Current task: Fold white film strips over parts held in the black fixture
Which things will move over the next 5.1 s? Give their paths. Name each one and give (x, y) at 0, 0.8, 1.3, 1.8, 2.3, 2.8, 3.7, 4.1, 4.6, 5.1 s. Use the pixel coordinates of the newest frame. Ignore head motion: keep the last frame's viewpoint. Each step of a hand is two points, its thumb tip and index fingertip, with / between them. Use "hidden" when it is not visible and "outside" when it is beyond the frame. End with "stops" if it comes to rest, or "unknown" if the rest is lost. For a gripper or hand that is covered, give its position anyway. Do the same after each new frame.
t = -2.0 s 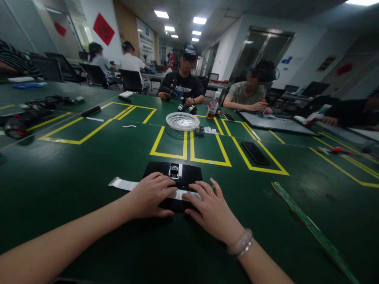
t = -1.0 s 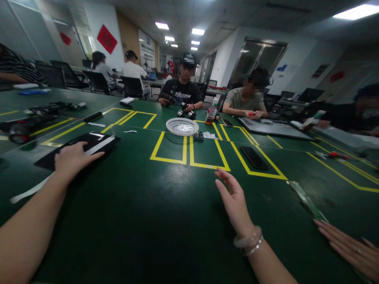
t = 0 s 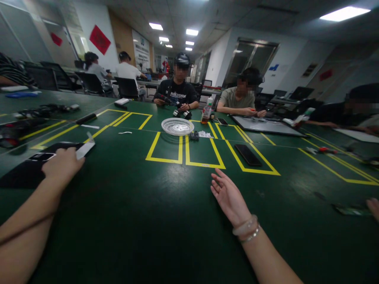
black plastic monitor stand base: (40, 164) (40, 164) (53, 160) (142, 155) (174, 194) (171, 190) (171, 192) (115, 147) (60, 158) (62, 158)
white flat film strip: (71, 162) (178, 162) (224, 169) (224, 169) (220, 157) (151, 201) (153, 200) (109, 160) (62, 164) (69, 171)
left hand: (89, 153)/(79, 151) (134, 165)/(131, 150) (83, 159)/(68, 167) (140, 168)/(135, 152) (167, 220)/(177, 190) (170, 214)/(172, 209) (168, 218)/(176, 187) (125, 160)/(120, 148) (86, 157)/(67, 163) (85, 159)/(72, 164)
right hand: (217, 176)/(216, 169) (209, 178)/(210, 173) (224, 171)/(221, 172) (223, 170)/(222, 170) (216, 172)/(215, 168) (191, 208)/(184, 199) (193, 197)/(187, 188) (202, 188)/(196, 180) (210, 180)/(206, 173) (213, 178)/(209, 171)

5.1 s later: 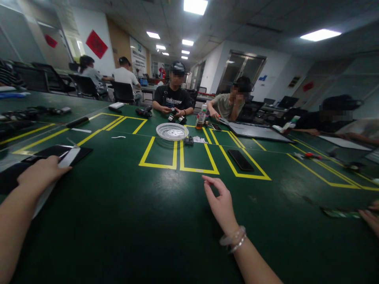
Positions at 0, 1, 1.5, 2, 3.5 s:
black plastic monitor stand base: (41, 164) (41, 164) (57, 161) (68, 159) (43, 167)
white flat film strip: (54, 177) (155, 199) (216, 163) (223, 176) (143, 203)
left hand: (73, 165)/(58, 170) (148, 199)/(158, 189) unknown
right hand: (206, 183)/(202, 177) (180, 214)/(180, 204) (220, 175)/(218, 175) (223, 176)/(220, 175) (179, 220)/(174, 206)

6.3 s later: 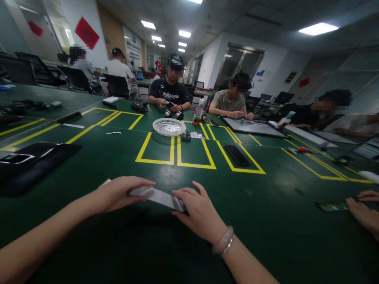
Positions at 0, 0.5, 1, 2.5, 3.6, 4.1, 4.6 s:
black plastic monitor stand base: (34, 165) (50, 160) (61, 156) (160, 190) (116, 156) (33, 160) (25, 164)
white flat film strip: (145, 192) (203, 152) (218, 170) (140, 203) (103, 170) (32, 168) (45, 172)
right hand: (175, 213)/(173, 195) (215, 170)/(212, 167) (218, 169)/(215, 171) (176, 214)/(171, 205) (188, 196)/(186, 194) stops

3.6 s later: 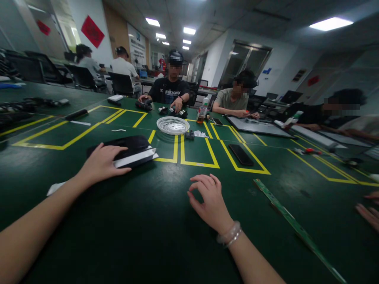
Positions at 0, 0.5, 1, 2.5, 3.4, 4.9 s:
black plastic monitor stand base: (121, 153) (45, 156) (37, 158) (45, 158) (166, 189) (158, 186)
white flat film strip: (110, 166) (43, 163) (55, 166) (219, 170) (216, 170) (143, 192)
left hand: (128, 168)/(128, 150) (77, 157)/(61, 166) (77, 159)/(64, 166) (73, 155)/(49, 159) (160, 212)/(170, 181) (158, 205)/(165, 178)
right hand: (192, 193)/(190, 192) (191, 193)/(191, 193) (191, 193)/(191, 193) (217, 173)/(215, 172) (217, 173)/(217, 167) (194, 197)/(180, 186)

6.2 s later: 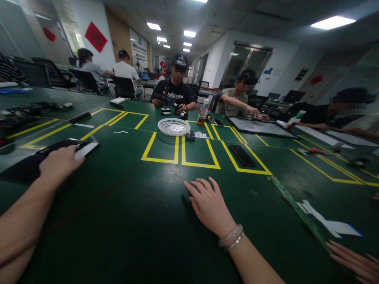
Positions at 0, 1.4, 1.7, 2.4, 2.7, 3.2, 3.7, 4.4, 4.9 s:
black plastic monitor stand base: hidden hidden (74, 154) (165, 191) (162, 189) (162, 189) (162, 190) (137, 158) (136, 157)
white flat film strip: hidden (219, 157) (221, 168) (217, 162) (187, 142) (142, 199) (141, 200) (122, 163) (122, 163)
right hand: (193, 196)/(184, 183) (221, 173)/(215, 170) (222, 173)/(216, 169) (218, 170)/(217, 165) (191, 192)/(184, 185) (183, 206)/(175, 197) (177, 210)/(171, 198) (185, 200)/(179, 184) (185, 201)/(178, 185)

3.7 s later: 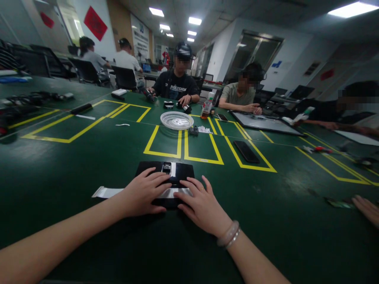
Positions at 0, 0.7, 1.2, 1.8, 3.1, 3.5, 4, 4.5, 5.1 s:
black plastic monitor stand base: (165, 184) (140, 151) (139, 150) (103, 138) (59, 152) (59, 152) (59, 152) (66, 149) (167, 183)
white flat film strip: (144, 193) (125, 156) (124, 156) (100, 145) (64, 171) (143, 177) (164, 178) (181, 166) (188, 142)
left hand: (164, 208)/(171, 186) (138, 165)/(133, 143) (142, 162)/(139, 141) (110, 146)/(101, 135) (85, 156)/(74, 155) (140, 177)/(151, 166) (136, 170)/(140, 153) (85, 153)/(67, 150) (161, 203)/(170, 176)
right hand: (181, 204)/(174, 192) (189, 195)/(183, 178) (188, 196)/(182, 179) (190, 195)/(183, 180) (189, 198)/(182, 182) (188, 197)/(181, 181) (192, 190)/(189, 179) (199, 181)/(200, 171) (211, 176)/(215, 165)

